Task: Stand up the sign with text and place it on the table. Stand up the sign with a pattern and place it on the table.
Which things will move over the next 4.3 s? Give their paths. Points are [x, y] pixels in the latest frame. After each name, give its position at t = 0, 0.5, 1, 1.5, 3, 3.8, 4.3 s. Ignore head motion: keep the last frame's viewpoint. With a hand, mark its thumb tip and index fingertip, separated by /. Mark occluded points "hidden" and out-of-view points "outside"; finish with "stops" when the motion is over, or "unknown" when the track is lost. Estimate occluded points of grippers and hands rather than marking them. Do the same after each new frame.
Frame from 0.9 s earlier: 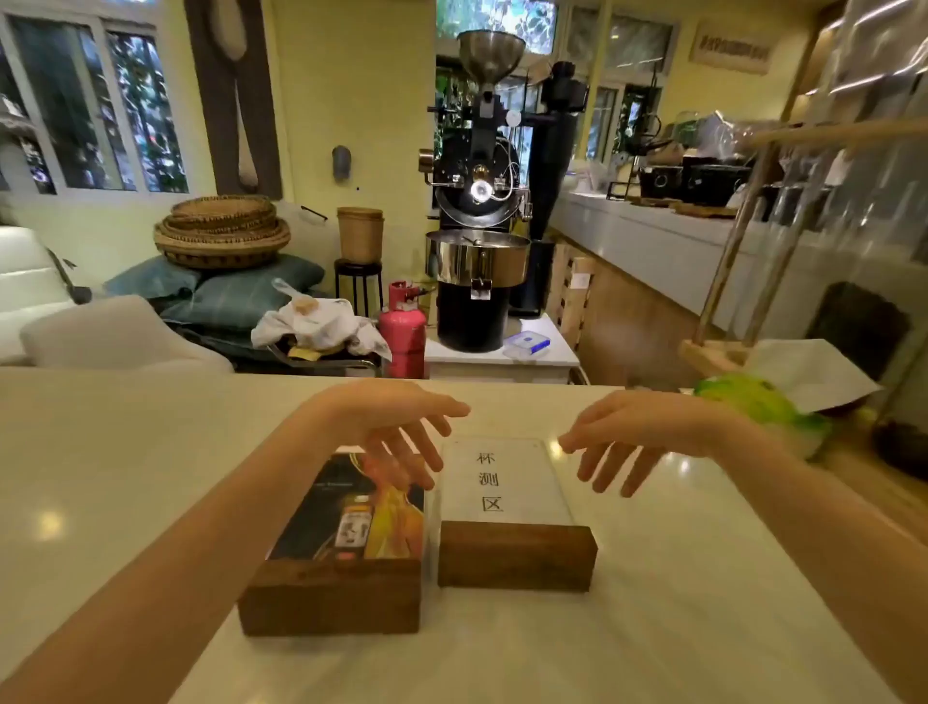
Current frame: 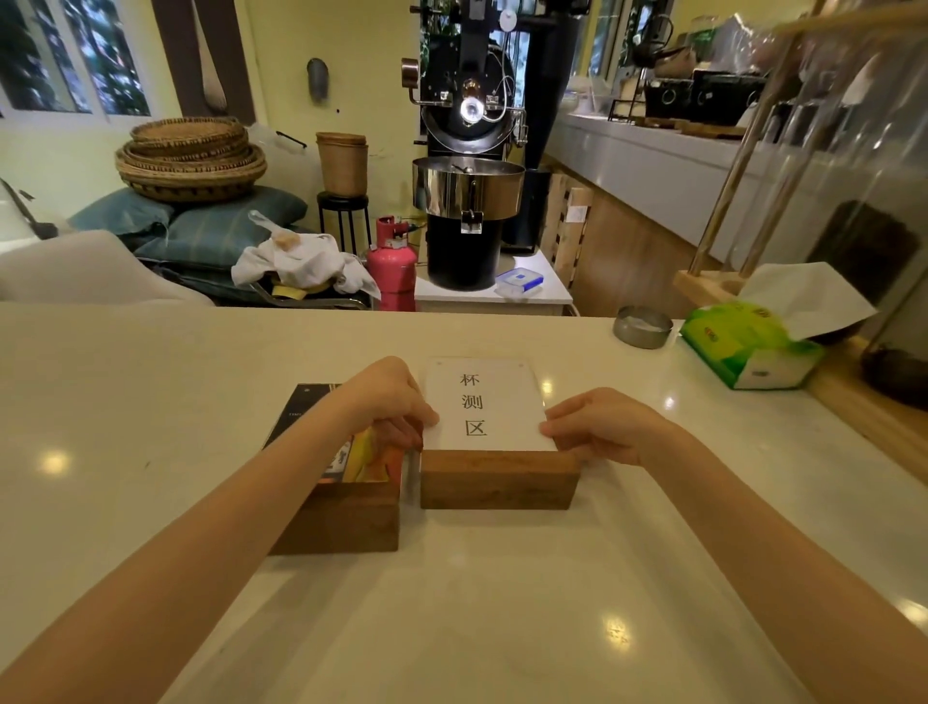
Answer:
white text sign with wooden base: [490, 428] [520, 358] [527, 367] [527, 370] [536, 370] stops
whisky and cartoon picture sign with wooden base: [342, 467] [342, 467] [342, 467] [342, 467] [317, 400] [311, 402] [309, 411]
left hand: [439, 420]/[428, 412] [467, 371]/[460, 350] [469, 375]/[465, 359] [464, 390]/[446, 359] [250, 424]/[249, 385] [242, 444]/[243, 410] [242, 454]/[248, 428]
right hand: [538, 432]/[537, 422] [571, 382]/[574, 358] [580, 394]/[581, 378] [576, 418]/[590, 417] [375, 418]/[385, 392] [382, 431]/[386, 406] [385, 437]/[391, 411]

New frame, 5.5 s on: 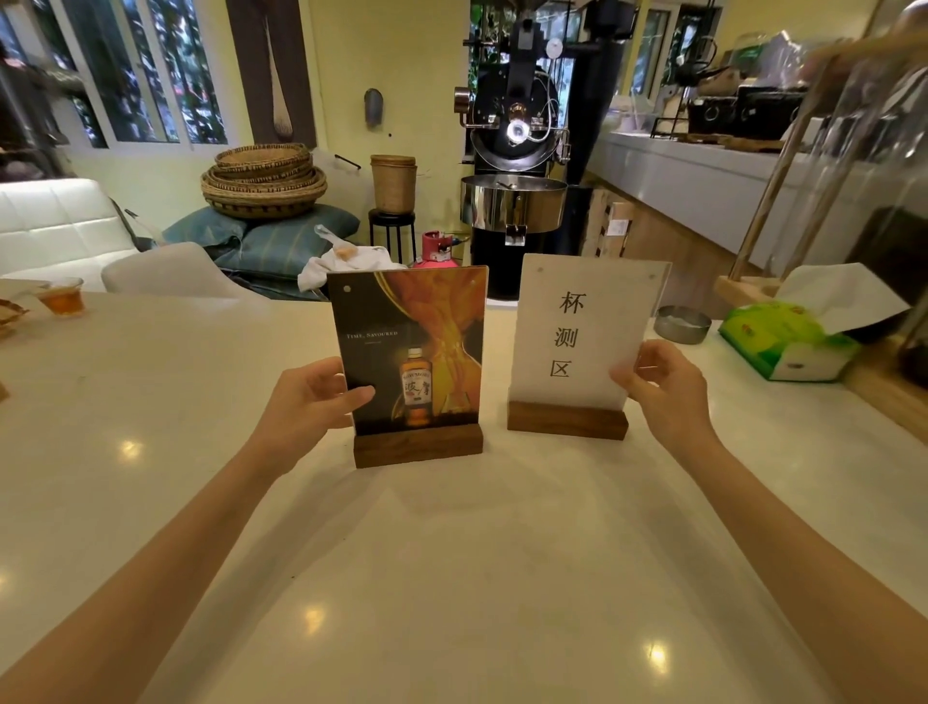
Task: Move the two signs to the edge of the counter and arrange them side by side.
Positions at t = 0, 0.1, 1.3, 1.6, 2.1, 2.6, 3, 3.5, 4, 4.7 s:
white text sign with wooden base: [583, 344] [585, 345] outside outside outside outside outside stops
whisky and cartoon picture sign with wooden base: [415, 364] [422, 361] [792, 345] [879, 353] [917, 354] [920, 354] [913, 362] [927, 373] outside outside
left hand: [371, 385]/[377, 357] [380, 382]/[387, 357] [814, 393]/[812, 356] [905, 410]/[869, 359] outside/[901, 361] outside/[900, 363] [901, 468]/[863, 395] [909, 484]/[886, 426] [918, 487]/[894, 430] [916, 482]/[892, 431]
right hand: [612, 366]/[621, 352] [615, 368]/[625, 356] outside outside outside outside outside outside outside outside

